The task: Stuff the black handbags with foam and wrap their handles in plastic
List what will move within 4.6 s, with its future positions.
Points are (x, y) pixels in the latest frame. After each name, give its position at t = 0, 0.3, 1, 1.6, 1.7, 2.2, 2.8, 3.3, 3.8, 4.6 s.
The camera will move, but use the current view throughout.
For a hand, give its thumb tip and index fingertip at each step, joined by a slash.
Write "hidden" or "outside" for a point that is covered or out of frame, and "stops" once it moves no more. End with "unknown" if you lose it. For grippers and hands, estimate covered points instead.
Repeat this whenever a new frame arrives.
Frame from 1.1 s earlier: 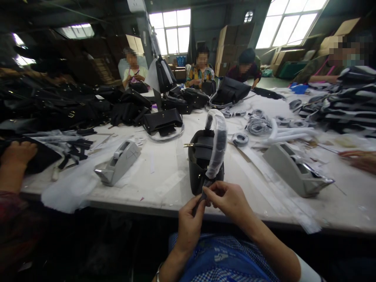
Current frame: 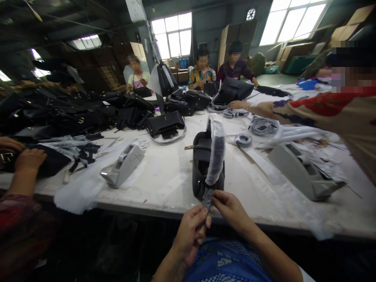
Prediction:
black handbag with wrapped handle: (209, 166) (205, 164) (208, 164) (207, 165) (207, 166) (209, 169) (214, 159) (214, 169) (222, 184) (224, 178)
left hand: (207, 207)/(212, 211) (207, 207)/(210, 211) (208, 208)/(211, 211) (207, 205)/(212, 215) (204, 203)/(212, 212) (191, 162)/(200, 157) (219, 141)/(216, 142) (259, 180)/(256, 179) (199, 191)/(196, 176) (203, 209)/(205, 209)
right hand: (207, 196)/(206, 204) (201, 195)/(199, 202) (206, 197)/(199, 197) (212, 194)/(200, 198) (219, 194)/(213, 197) (226, 205)/(232, 187) (251, 191)/(247, 177) (235, 183)/(241, 172) (234, 197)/(235, 183) (207, 227)/(210, 235)

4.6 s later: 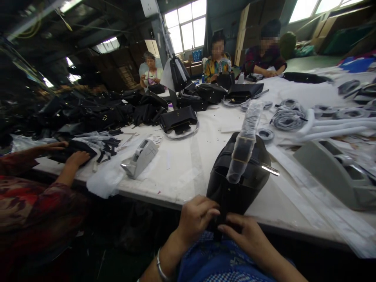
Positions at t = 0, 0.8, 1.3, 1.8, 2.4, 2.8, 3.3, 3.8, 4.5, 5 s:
black handbag with wrapped handle: (239, 176) (238, 174) (239, 170) (238, 171) (236, 171) (238, 170) (239, 171) (239, 169) stops
clear plastic strap sleeve: hidden hidden (200, 217) (200, 229) (199, 230) (200, 230) (209, 224) (216, 209) (216, 203) (219, 194)
left hand: (215, 206)/(218, 206) (194, 187)/(193, 188) (198, 215)/(193, 218) (200, 226)/(201, 227) (202, 233)/(200, 233) (199, 223)/(205, 228) (210, 217)/(214, 213) (214, 189)/(220, 188) (215, 195)/(216, 195) (217, 207)/(224, 195)
right hand: (219, 224)/(222, 232) (218, 219)/(212, 219) (216, 221)/(209, 214) (215, 219)/(211, 214) (213, 214)/(211, 208) (211, 213)/(210, 212) (214, 213)/(210, 210) (219, 205)/(216, 199) (219, 190)/(218, 199) (222, 190)/(221, 205)

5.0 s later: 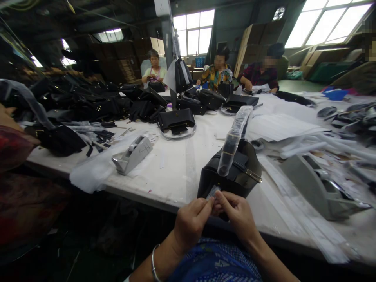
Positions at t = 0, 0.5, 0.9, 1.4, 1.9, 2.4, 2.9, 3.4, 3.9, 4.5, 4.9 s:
black handbag with wrapped handle: (230, 172) (231, 172) (231, 176) (225, 181) (224, 181) (229, 180) (230, 177) (231, 178) (230, 180) (231, 178) (228, 181)
clear plastic strap sleeve: (211, 196) (205, 209) (210, 202) (205, 204) (205, 204) (208, 207) (208, 212) (211, 213) (216, 216) (217, 212) (210, 213)
piece of clear tape: hidden hidden hidden hidden hidden (264, 218) (214, 205) hidden hidden hidden hidden
left hand: (208, 209)/(217, 197) (200, 199)/(203, 202) (214, 207)/(211, 204) (210, 210)/(204, 203) (210, 210)/(204, 204) (212, 211)/(208, 204) (212, 215)/(214, 211) (211, 213)/(210, 228) (217, 220)/(217, 228) (213, 220)/(211, 227) (204, 208)/(197, 193)
right hand: (215, 192)/(213, 207) (213, 193)/(212, 208) (229, 197)/(228, 210) (347, 186)/(345, 194) unknown

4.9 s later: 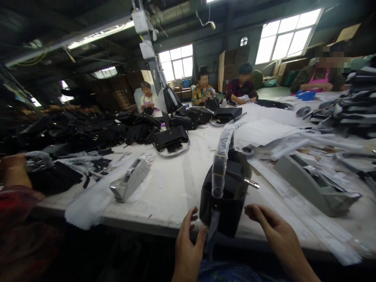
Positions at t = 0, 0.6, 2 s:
black handbag with wrapped handle: (225, 192) (224, 189) (226, 202)
clear plastic strap sleeve: (213, 229) hidden (179, 208)
left hand: (206, 225)/(198, 209) (204, 188)/(201, 181) (223, 231)/(234, 212)
right hand: (248, 209)/(243, 208) (255, 223)/(252, 206) (252, 167)/(245, 164)

